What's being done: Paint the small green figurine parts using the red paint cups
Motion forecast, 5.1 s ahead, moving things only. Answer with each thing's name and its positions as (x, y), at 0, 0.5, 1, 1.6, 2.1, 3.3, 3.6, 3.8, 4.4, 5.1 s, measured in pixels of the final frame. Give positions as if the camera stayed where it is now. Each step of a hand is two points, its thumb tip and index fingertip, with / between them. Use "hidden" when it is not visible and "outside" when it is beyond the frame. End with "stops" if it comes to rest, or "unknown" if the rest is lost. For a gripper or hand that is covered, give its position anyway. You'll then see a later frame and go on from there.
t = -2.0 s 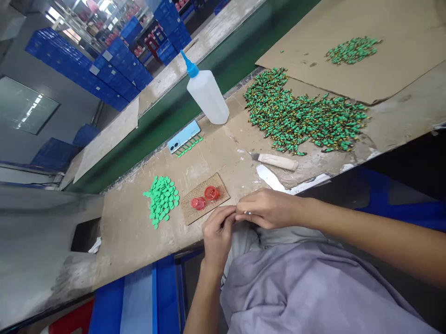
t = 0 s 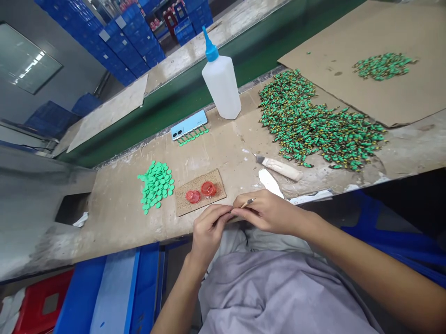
thin wooden stick tool: (246, 203) (244, 212) (234, 212) (255, 181) (256, 181) (252, 194) (244, 198) (242, 200) (239, 211) (237, 221)
small figurine with round green base: hidden hidden hidden (235, 211) (225, 226) (226, 212) (227, 210) (227, 211) hidden hidden
left hand: (230, 213)/(236, 212) (230, 213)/(235, 212) (229, 214)/(235, 214) (233, 213)/(237, 211) (223, 226)/(225, 219) (225, 216)/(229, 213) (227, 216)/(229, 213) (227, 216)/(229, 212) stops
right hand: (233, 212)/(233, 218) (231, 217)/(239, 225) (230, 217)/(238, 223) (241, 186)/(248, 196) (245, 184)/(251, 197) (238, 203)/(239, 210) (228, 205)/(233, 216) (228, 207)/(230, 215) (225, 213)/(232, 222) (227, 211)/(230, 224)

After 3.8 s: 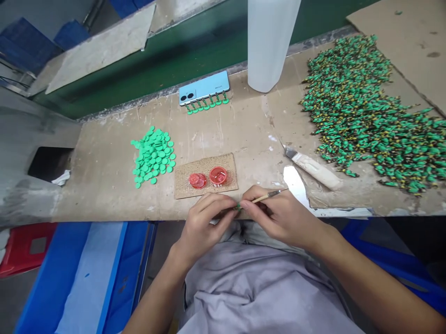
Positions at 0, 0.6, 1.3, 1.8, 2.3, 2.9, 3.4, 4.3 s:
thin wooden stick tool: (261, 199) (254, 211) (251, 223) (259, 195) (255, 202) (253, 199) (255, 201) (245, 214)
right hand: (243, 203)/(242, 213) (237, 210)/(243, 222) (239, 207)/(241, 223) (241, 198)/(239, 209) (236, 200)/(240, 212) (239, 197)/(241, 212) (239, 205)/(241, 218) (235, 208)/(239, 222)

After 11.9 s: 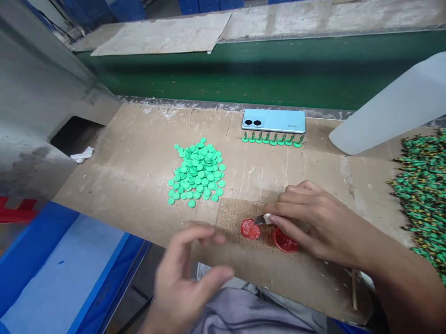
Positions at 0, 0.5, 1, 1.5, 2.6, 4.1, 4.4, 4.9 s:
right hand: (272, 218)/(275, 228) (269, 218)/(268, 225) (265, 219)/(267, 227) (266, 221)/(264, 227) (262, 218)/(265, 226) (269, 215)/(266, 222) (271, 216)/(268, 223) (271, 215)/(276, 228)

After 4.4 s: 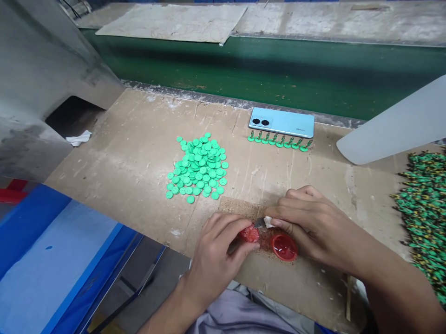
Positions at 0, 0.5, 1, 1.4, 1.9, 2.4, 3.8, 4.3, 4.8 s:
thin wooden stick tool: (349, 296) (349, 296) (321, 284) (309, 280) stops
right hand: (274, 220)/(269, 226) (274, 219)/(277, 232) (269, 219)/(273, 232) (270, 218)/(273, 231) (272, 216)/(273, 230) (271, 221)/(283, 238) (269, 222)/(276, 238) stops

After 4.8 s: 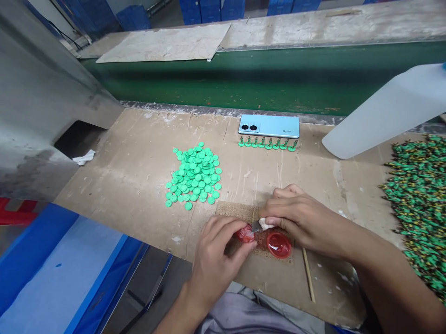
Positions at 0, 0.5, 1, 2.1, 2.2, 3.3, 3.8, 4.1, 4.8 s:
knife with white wrapped handle: (265, 224) (266, 225) (265, 226) (262, 230) (262, 229) (261, 226) (255, 228) (255, 232) (251, 239)
wide red paint cup: (279, 244) (279, 244) (279, 244) (279, 244) (279, 244) (279, 244) (261, 267) (258, 268) (259, 271)
small brown rectangular board: (258, 233) (258, 233) (258, 233) (258, 233) (258, 233) (258, 233) (251, 244) stops
left hand: (254, 240)/(250, 229) (254, 240)/(250, 228) (254, 240)/(250, 228) (253, 238)/(249, 226) (253, 239)/(249, 226) (251, 241)/(247, 227) (242, 244)/(245, 229) (240, 243)/(245, 228) (244, 246)/(246, 230)
right hand: (266, 218)/(271, 234) (265, 218)/(274, 234) (265, 220)/(273, 237) (260, 222)/(273, 240) (260, 221)/(271, 239) (259, 226)/(263, 231) (260, 229)/(259, 234) (262, 232)/(258, 237) (258, 240)/(255, 242)

